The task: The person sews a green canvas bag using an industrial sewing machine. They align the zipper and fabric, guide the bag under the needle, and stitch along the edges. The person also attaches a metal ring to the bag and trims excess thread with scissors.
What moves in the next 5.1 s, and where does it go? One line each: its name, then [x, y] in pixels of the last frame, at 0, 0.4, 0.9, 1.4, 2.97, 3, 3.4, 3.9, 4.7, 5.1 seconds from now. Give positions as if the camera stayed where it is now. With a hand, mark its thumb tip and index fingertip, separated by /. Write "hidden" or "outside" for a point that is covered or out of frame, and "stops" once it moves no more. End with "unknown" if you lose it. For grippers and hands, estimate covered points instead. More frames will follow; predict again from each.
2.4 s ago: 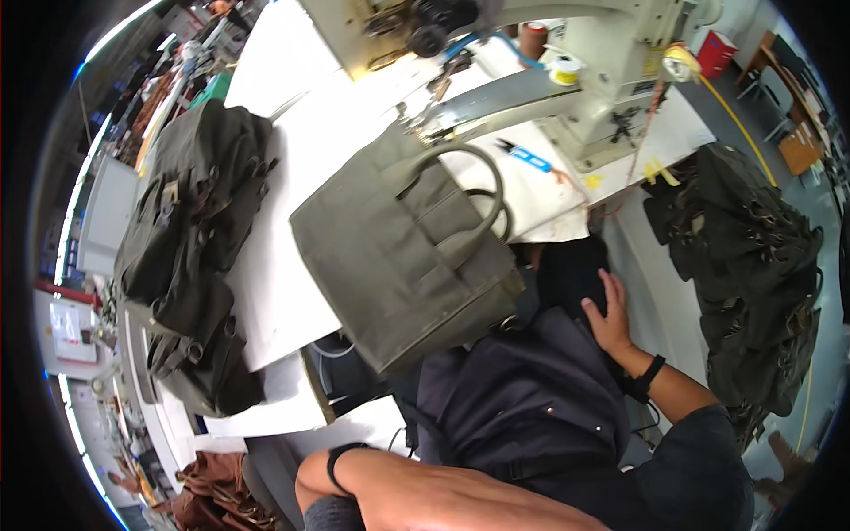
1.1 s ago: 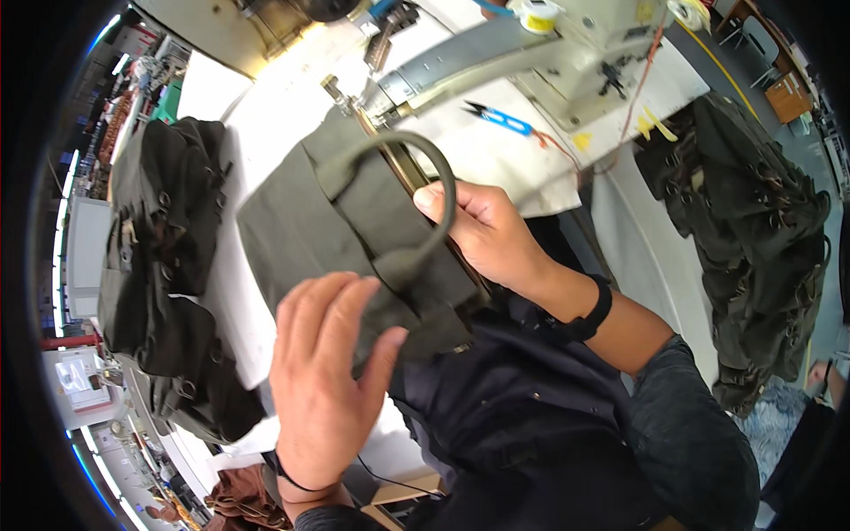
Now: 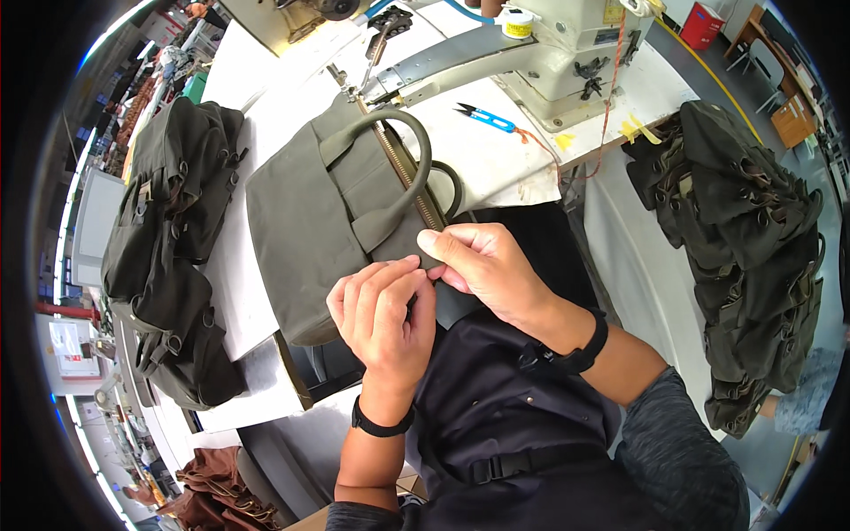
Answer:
olive green canvas bag with handles: [345, 226] [337, 209] [365, 206] [335, 204] [348, 223] [350, 223] [345, 218] [349, 207] [336, 229] [321, 247]
left hand: [415, 275]/[417, 276] [411, 273]/[413, 277] [402, 282]/[406, 282] [413, 315]/[401, 271] [370, 156]/[371, 154] [370, 156]/[368, 154] [380, 150]/[382, 149] [372, 158]/[366, 149] [378, 156]/[388, 158] [375, 155]/[394, 136]
right hand: [428, 232]/[444, 273] [417, 240]/[437, 275] [409, 249]/[416, 278] [409, 249]/[420, 279] [417, 253]/[445, 283] [417, 253]/[445, 284] [415, 257]/[441, 280] [420, 250]/[442, 272] [421, 251]/[441, 266] [420, 240]/[428, 262]

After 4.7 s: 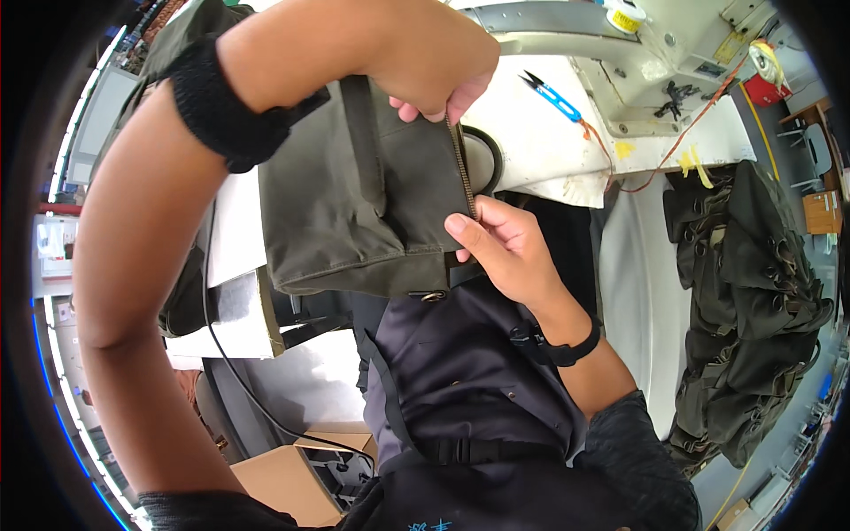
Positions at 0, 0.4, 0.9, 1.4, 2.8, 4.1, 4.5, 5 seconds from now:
olive green canvas bag with handles: [365, 186] [362, 195] [370, 128] [363, 144] [345, 104] [319, 97] [316, 91] [338, 83]
left hand: [431, 101]/[440, 106] [428, 98]/[456, 83] [462, 253]/[432, 162] [490, 280]/[443, 188] [470, 170]/[434, 97] [470, 125]/[426, 52] [454, 110]/[427, 50] [437, 169]/[425, 118]
right hand: [449, 223]/[464, 243] [452, 211]/[452, 236] [454, 218]/[454, 261] [460, 242]/[467, 276] [449, 147]/[459, 193] [446, 121]/[428, 152] [441, 103]/[448, 146] [441, 99]/[454, 136]

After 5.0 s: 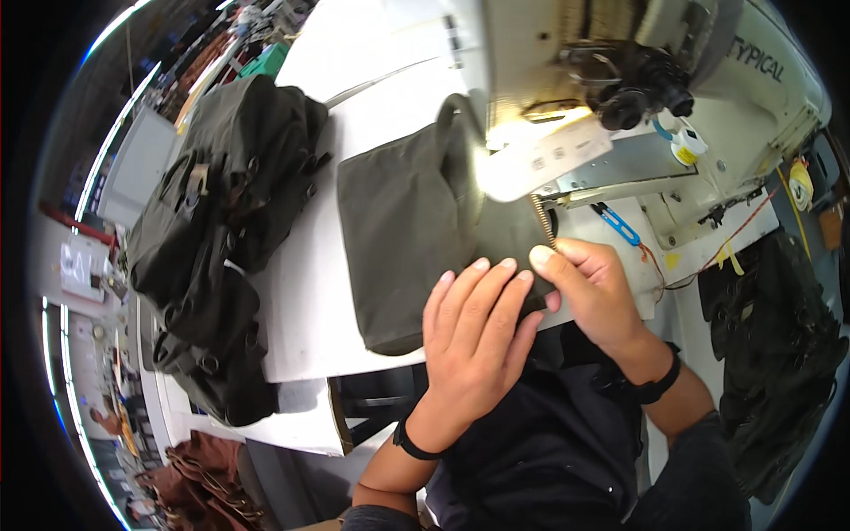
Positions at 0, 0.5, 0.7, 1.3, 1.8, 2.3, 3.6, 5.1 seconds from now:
olive green canvas bag with handles: [432, 226] [422, 226] [436, 223] [421, 234] [410, 213] [404, 181] [409, 177] [419, 178]
left hand: [527, 314]/[524, 277] [506, 286]/[493, 255] [495, 285]/[504, 259] [492, 297]/[518, 228] [496, 269]/[513, 214] [496, 229]/[488, 197] [488, 207]/[492, 194] [483, 212]/[474, 177]
right hand: [535, 254]/[545, 288] [526, 224]/[525, 265] [538, 241]/[533, 286] [535, 270]/[529, 309] [530, 244]/[524, 277] [519, 201]/[511, 234] [525, 199]/[508, 214] [538, 159]/[532, 180]

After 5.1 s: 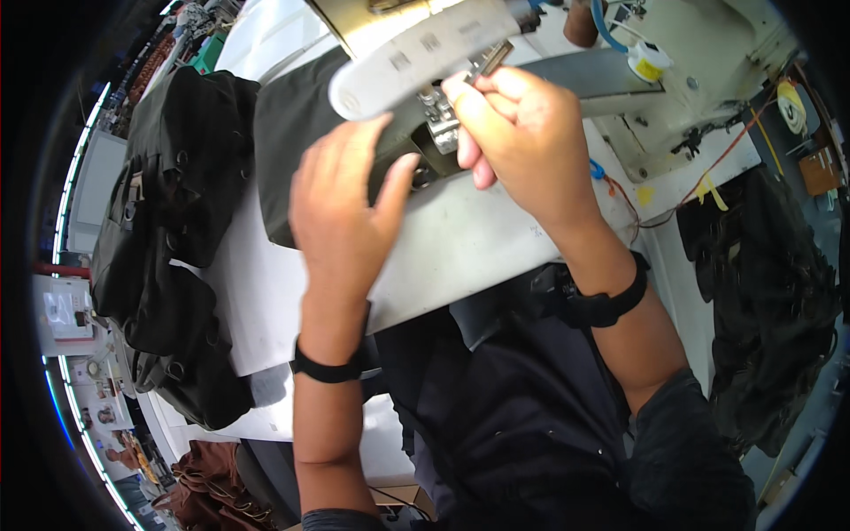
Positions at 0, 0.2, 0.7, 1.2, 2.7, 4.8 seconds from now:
olive green canvas bag with handles: [325, 133] [344, 147] [359, 245] [379, 267] [378, 271] [407, 276]
left hand: [405, 158]/[386, 120] [332, 200]/[330, 172] [399, 126]/[395, 109] [412, 123]/[428, 115] [353, 123]/[364, 128] [415, 108]/[417, 100]

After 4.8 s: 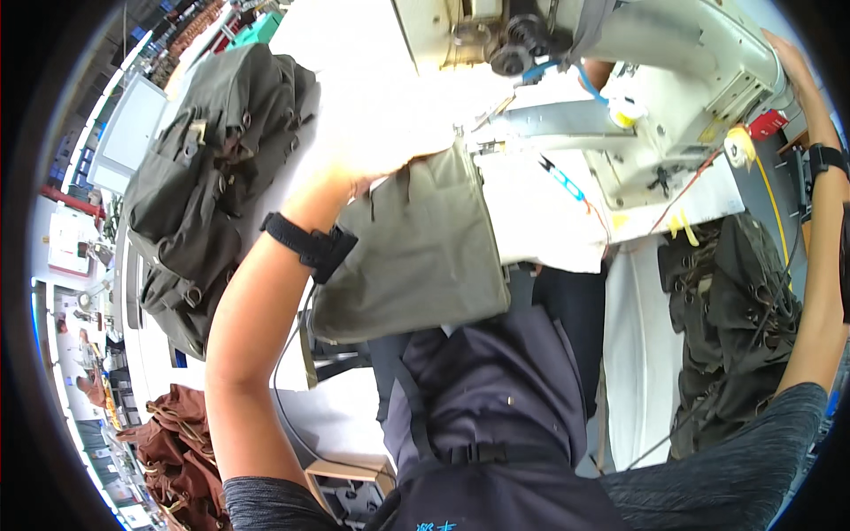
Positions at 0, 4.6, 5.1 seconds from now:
left hand: [441, 128]/[443, 122] [445, 133]/[449, 132] [406, 150]/[406, 151]
right hand: [763, 25]/[758, 27] [795, 170]/[791, 150] [461, 181]/[463, 170]

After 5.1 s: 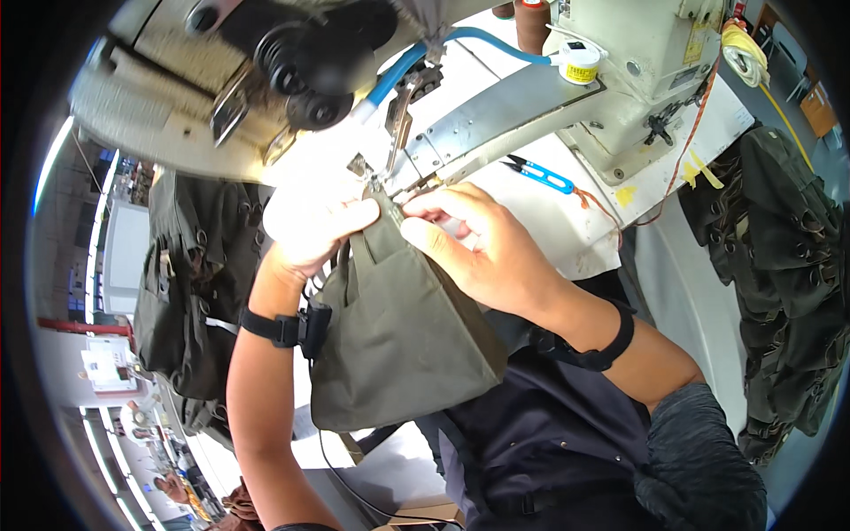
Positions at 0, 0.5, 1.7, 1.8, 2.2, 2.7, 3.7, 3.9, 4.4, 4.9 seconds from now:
olive green canvas bag with handles: [398, 325] [403, 309] [391, 305] [392, 302] [391, 303] [399, 301] [394, 299] [439, 297] [519, 385] [519, 385]
left hand: [360, 206]/[363, 204] [374, 216]/[373, 209] [387, 207]/[384, 166] [396, 216]/[396, 155] [405, 215]/[401, 137] [405, 215]/[407, 129] [383, 206]/[390, 141] [320, 216]/[315, 175] [374, 455]/[330, 425] [668, 475]/[671, 452]
right hand: [414, 231]/[417, 212] [414, 230]/[399, 235] [424, 196]/[440, 184] [425, 189]/[432, 170] [418, 179]/[425, 159] [423, 165]/[434, 166] [406, 161]/[425, 157] [386, 160]/[400, 150] [461, 182]/[457, 164] [468, 170]/[473, 155]

